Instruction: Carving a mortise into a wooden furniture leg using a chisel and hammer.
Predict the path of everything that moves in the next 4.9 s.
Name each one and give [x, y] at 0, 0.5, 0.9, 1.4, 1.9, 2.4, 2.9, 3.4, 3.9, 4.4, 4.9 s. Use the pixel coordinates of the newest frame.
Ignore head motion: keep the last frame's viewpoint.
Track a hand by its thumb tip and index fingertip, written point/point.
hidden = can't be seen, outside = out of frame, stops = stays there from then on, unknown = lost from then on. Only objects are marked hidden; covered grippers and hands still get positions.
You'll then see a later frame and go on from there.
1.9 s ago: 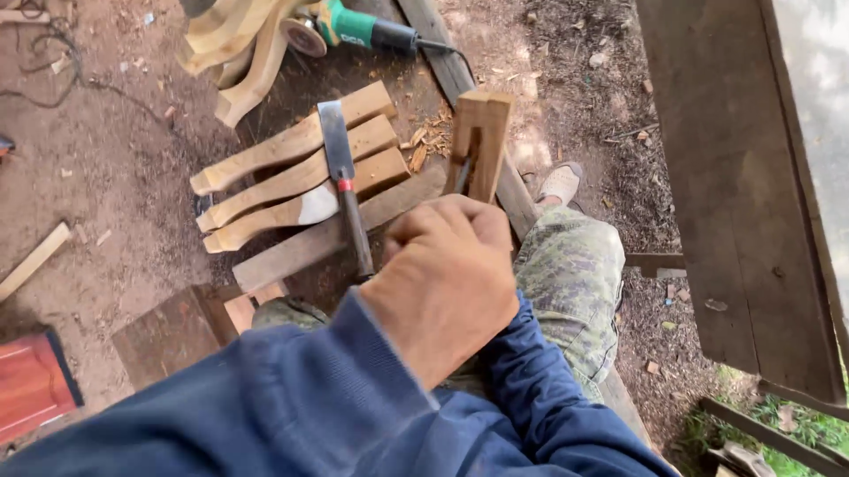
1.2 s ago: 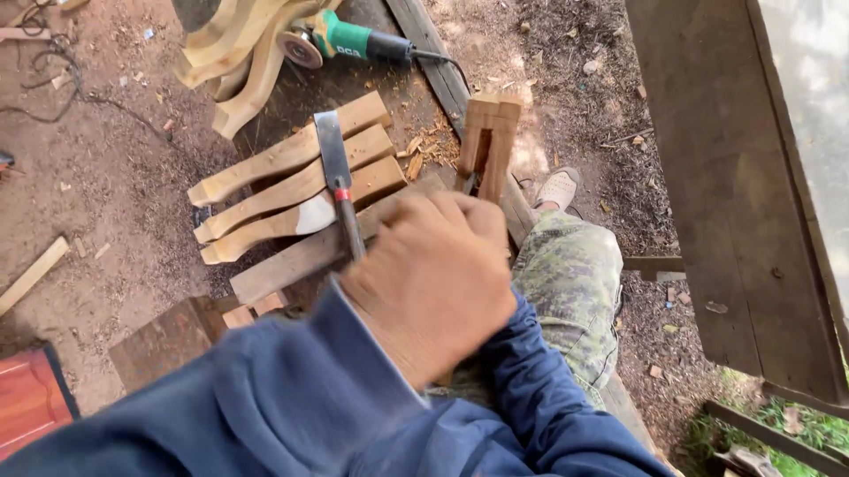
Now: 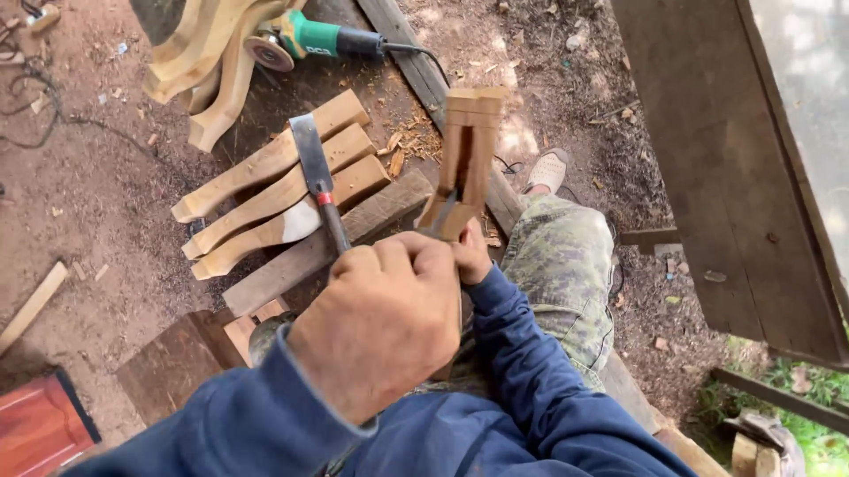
curved wooden furniture leg with mortises: [448, 223] [441, 239] [434, 242] [444, 247] [444, 230] [445, 227] [439, 206] [434, 216] [438, 215] [433, 218] [427, 227]
narrow chisel with dark handle: [436, 228] [431, 256] [285, 303] [244, 347] [262, 334] [275, 328] [275, 324] [340, 304] [395, 246] [363, 229] [337, 262]
left hand: [441, 274]/[431, 233] [418, 307]/[384, 267] [276, 358]/[261, 309] [247, 384]/[228, 361] [260, 366]/[241, 348] [273, 358]/[256, 340] [272, 353]/[259, 337] [335, 358]/[309, 318] [386, 299]/[369, 257] [348, 280]/[329, 239] [322, 302]/[308, 267]
right hand: [435, 242]/[427, 221] [436, 252]/[423, 212] [437, 241]/[415, 234] [471, 209]/[417, 210] [456, 231]/[417, 219] [453, 229]/[422, 219] [435, 233]/[423, 205] [423, 249]/[416, 219] [420, 243]/[431, 206] [413, 248]/[429, 202] [413, 255]/[422, 213]

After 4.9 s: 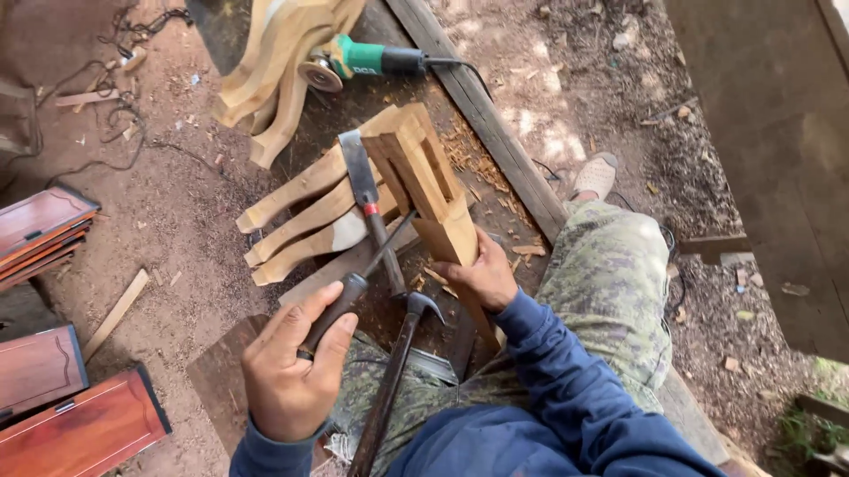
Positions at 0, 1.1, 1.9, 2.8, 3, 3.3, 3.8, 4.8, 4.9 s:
curved wooden furniture leg with mortises: [451, 238] [464, 220] [473, 210] [462, 212] [458, 217] [473, 214] [488, 201] [477, 210] [476, 208]
narrow chisel with dark handle: [358, 278] [272, 334] [378, 253] [364, 246] [369, 276] [377, 295] [436, 282] [393, 305] [394, 301]
left hand: [345, 316]/[331, 284] [261, 383]/[249, 342] [383, 302]/[358, 262] [379, 302]/[360, 257] [382, 328]/[369, 278] [382, 365]/[364, 307] [435, 350]/[417, 290] [401, 371]/[380, 310] [404, 370]/[387, 310]
right hand: [437, 266]/[446, 225] [439, 258]/[447, 231] [451, 240]/[477, 220] [443, 245]/[475, 217] [445, 248]/[469, 219] [464, 238]/[464, 222] [471, 227]/[479, 208] [461, 237]/[477, 218] [463, 235]/[480, 218]

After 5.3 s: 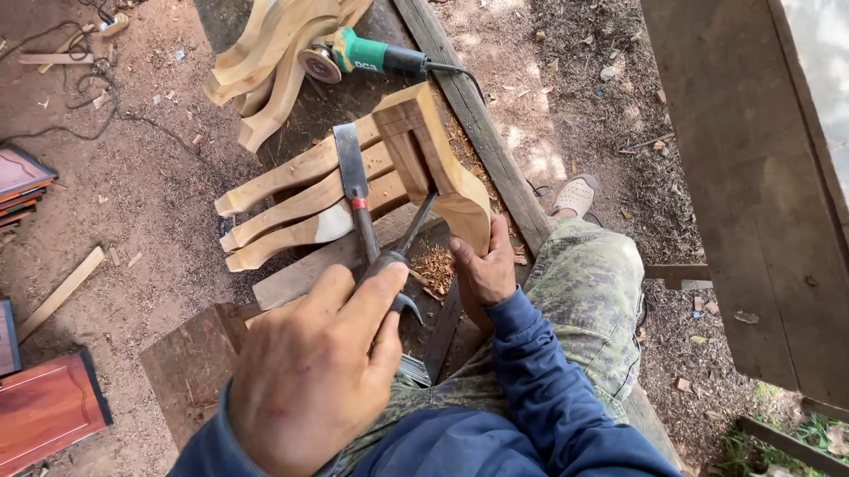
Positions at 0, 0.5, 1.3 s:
curved wooden furniture leg with mortises: [464, 209] [458, 213] [539, 137]
narrow chisel with dark handle: [395, 256] [409, 258] [314, 340]
left hand: [398, 325]/[402, 260] [427, 302]/[423, 260] [326, 393]/[313, 359]
right hand: [455, 239]/[471, 219] [453, 239]/[466, 220] [509, 211]/[513, 189]

